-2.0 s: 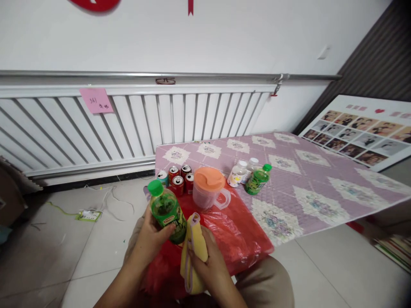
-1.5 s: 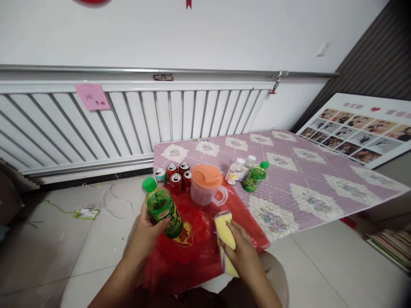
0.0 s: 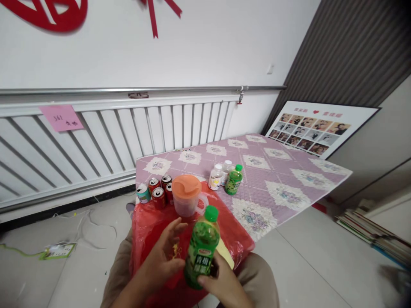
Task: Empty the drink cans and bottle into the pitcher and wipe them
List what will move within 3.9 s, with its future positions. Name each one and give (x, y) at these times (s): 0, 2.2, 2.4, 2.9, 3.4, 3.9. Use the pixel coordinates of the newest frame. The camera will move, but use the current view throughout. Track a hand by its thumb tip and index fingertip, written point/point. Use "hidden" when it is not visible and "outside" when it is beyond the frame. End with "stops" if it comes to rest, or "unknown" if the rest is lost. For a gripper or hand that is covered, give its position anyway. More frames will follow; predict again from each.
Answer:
green tea bottle with green cap: (203, 249) hidden (226, 189) (226, 186) stops
left hand: (184, 257)/(179, 220) (155, 220)/(153, 218) stops

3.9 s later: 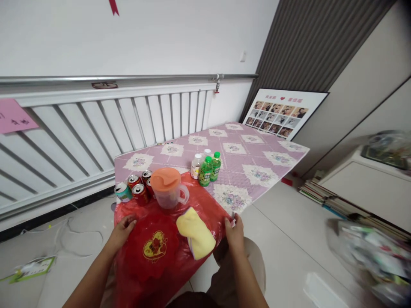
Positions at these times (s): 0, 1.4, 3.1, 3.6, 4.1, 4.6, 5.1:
yellow cloth: (196, 233) (196, 233) (196, 233) (180, 230) (198, 225) (191, 217) (192, 217)
red plastic sheet: (170, 235) (159, 233) (173, 237) stops
left hand: (138, 219)/(136, 216) (199, 242)/(199, 235) (167, 262)/(173, 244) (128, 253)/(123, 237) (130, 255)/(125, 236) (130, 252)/(127, 232) (131, 248)/(129, 228)
right hand: (227, 216)/(233, 212) (190, 237)/(186, 223) (206, 253)/(206, 257) (189, 233)/(193, 220) (205, 224)/(208, 216) (198, 220)/(198, 211) (198, 221)/(198, 212)

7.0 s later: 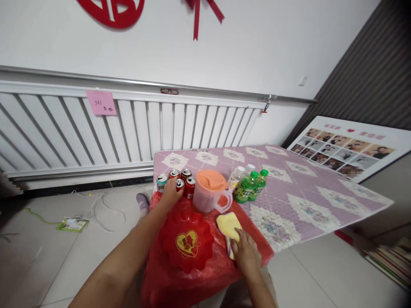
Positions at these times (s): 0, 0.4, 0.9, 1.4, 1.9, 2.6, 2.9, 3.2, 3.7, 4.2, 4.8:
red soda can: hidden (179, 189) (178, 207) (182, 230) (180, 231) (178, 233) (177, 233) (176, 233) (177, 233) (178, 232) (184, 229)
right hand: (235, 239)/(236, 230) (235, 240)/(236, 230) (235, 241)/(235, 230) (248, 224)/(250, 217) (244, 202)/(248, 198) (242, 201)/(246, 200) (240, 201)/(245, 199) (252, 203)/(254, 200) (253, 205)/(253, 198) (258, 203)/(264, 201) (247, 230)/(249, 223)

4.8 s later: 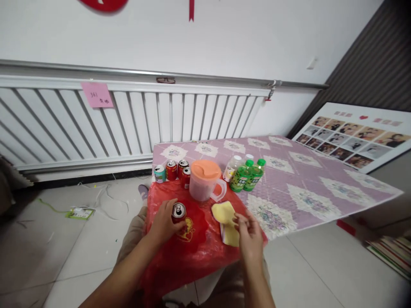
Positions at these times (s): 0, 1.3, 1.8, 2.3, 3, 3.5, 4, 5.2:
yellow cloth: (227, 222) (227, 222) (227, 222) (224, 215) (221, 229) (220, 226) (220, 229) (221, 236)
right hand: (240, 216)/(243, 210) (225, 189)/(227, 185) (222, 200)/(224, 199) (221, 228)/(223, 212) (224, 227)/(227, 213) (218, 245)/(214, 240) (215, 245)/(210, 238) (219, 181)/(218, 191)

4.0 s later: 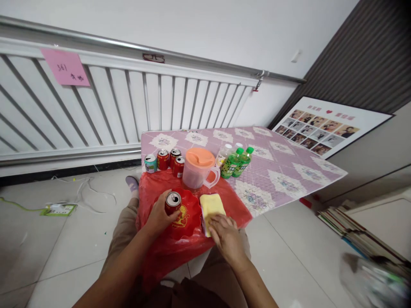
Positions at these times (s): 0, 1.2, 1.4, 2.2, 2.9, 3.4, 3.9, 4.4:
clear pitcher with orange lid: (198, 168) (198, 168) (200, 166) (219, 173) (210, 194) (207, 197) (204, 196) (203, 194)
right hand: (210, 227)/(205, 222) (214, 168)/(212, 178) (218, 162)/(217, 172) (242, 162)/(246, 178) (223, 175)/(234, 187) (214, 177)/(222, 185) (207, 176)/(212, 182) (203, 176)/(213, 184)

